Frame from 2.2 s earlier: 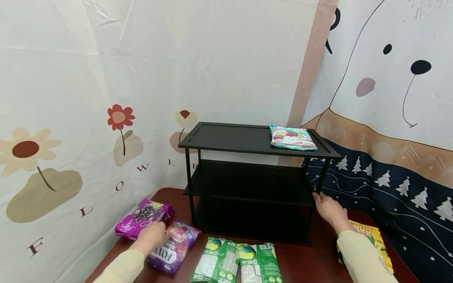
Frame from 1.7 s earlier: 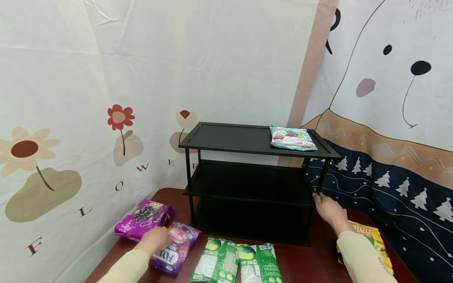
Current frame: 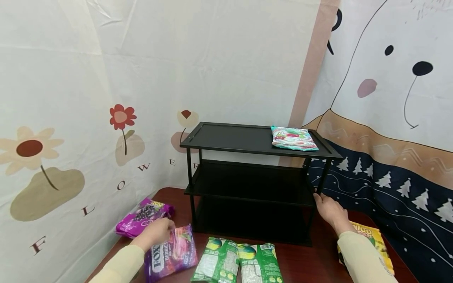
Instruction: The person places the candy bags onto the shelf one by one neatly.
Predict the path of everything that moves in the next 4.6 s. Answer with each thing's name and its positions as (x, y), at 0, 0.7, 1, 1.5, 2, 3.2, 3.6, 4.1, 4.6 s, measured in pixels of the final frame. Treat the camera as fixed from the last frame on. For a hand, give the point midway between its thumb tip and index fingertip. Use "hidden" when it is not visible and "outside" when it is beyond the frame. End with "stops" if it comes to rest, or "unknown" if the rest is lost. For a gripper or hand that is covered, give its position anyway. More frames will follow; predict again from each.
purple Fox's berries candy bag: (171, 253) (180, 258) (176, 256) (176, 254) (174, 254) (178, 250) (180, 244) (187, 232) (195, 223)
left hand: (163, 234) (184, 253) (180, 262) (170, 242) (162, 250) (163, 240) (167, 232) (172, 223) (178, 214)

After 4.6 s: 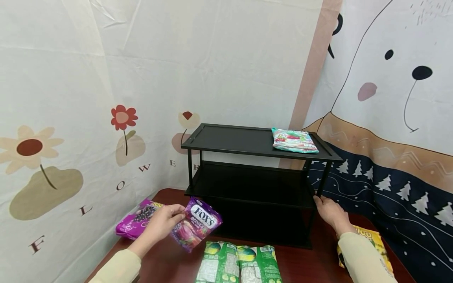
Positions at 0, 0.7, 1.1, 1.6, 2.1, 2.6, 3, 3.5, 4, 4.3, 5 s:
purple Fox's berries candy bag: (195, 224) (206, 210) (212, 196) (216, 176) (219, 165) (221, 148) (223, 134) (220, 140) (222, 140) (223, 140) (226, 138)
left hand: (179, 215) (188, 201) (194, 188) (197, 169) (198, 157) (201, 141) (203, 127) (197, 119) (212, 134) (214, 149) (215, 148)

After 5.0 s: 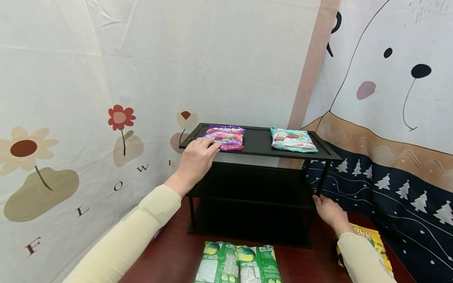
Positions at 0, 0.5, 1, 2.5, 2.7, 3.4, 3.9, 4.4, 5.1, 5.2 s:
left hand: (214, 148) (219, 148) (223, 147) (211, 163) (208, 170) (198, 217) (195, 246) (199, 258) (196, 253) (195, 250)

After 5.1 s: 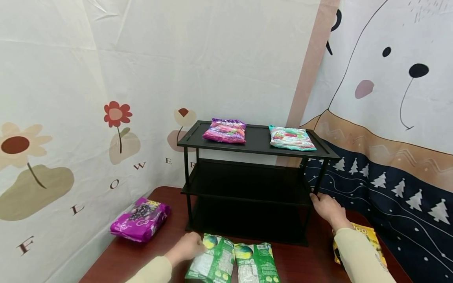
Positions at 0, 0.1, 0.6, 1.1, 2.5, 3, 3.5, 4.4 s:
green Fox's candy bag: (212, 260) (209, 258) (202, 247) (199, 230) (197, 262) (197, 263) (201, 263) (197, 261)
left hand: (194, 251) (192, 248) (191, 232) (194, 222) (197, 253) (198, 255) (200, 254) (205, 268)

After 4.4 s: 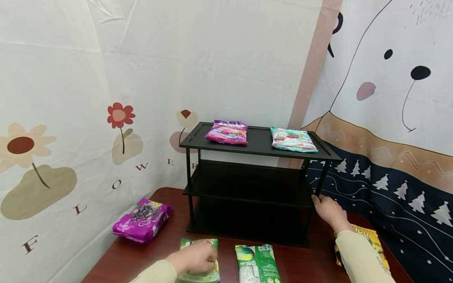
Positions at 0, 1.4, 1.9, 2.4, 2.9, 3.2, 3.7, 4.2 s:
green Fox's candy bag: (199, 261) (197, 261) (197, 260) (201, 258) (203, 256) (201, 253) (203, 248) (208, 234)
left hand: (207, 269) (181, 258) (182, 260) (184, 253) (189, 249) (189, 246) (193, 239) (195, 225)

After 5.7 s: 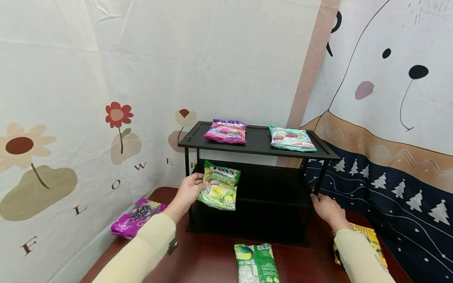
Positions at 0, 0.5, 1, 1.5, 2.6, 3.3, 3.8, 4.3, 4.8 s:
green Fox's candy bag: (219, 186) (219, 187) (219, 187) (219, 187) (221, 181) (221, 179) (223, 176) stops
left hand: (200, 180) (202, 175) (213, 187) (212, 199) (217, 199) (221, 202) stops

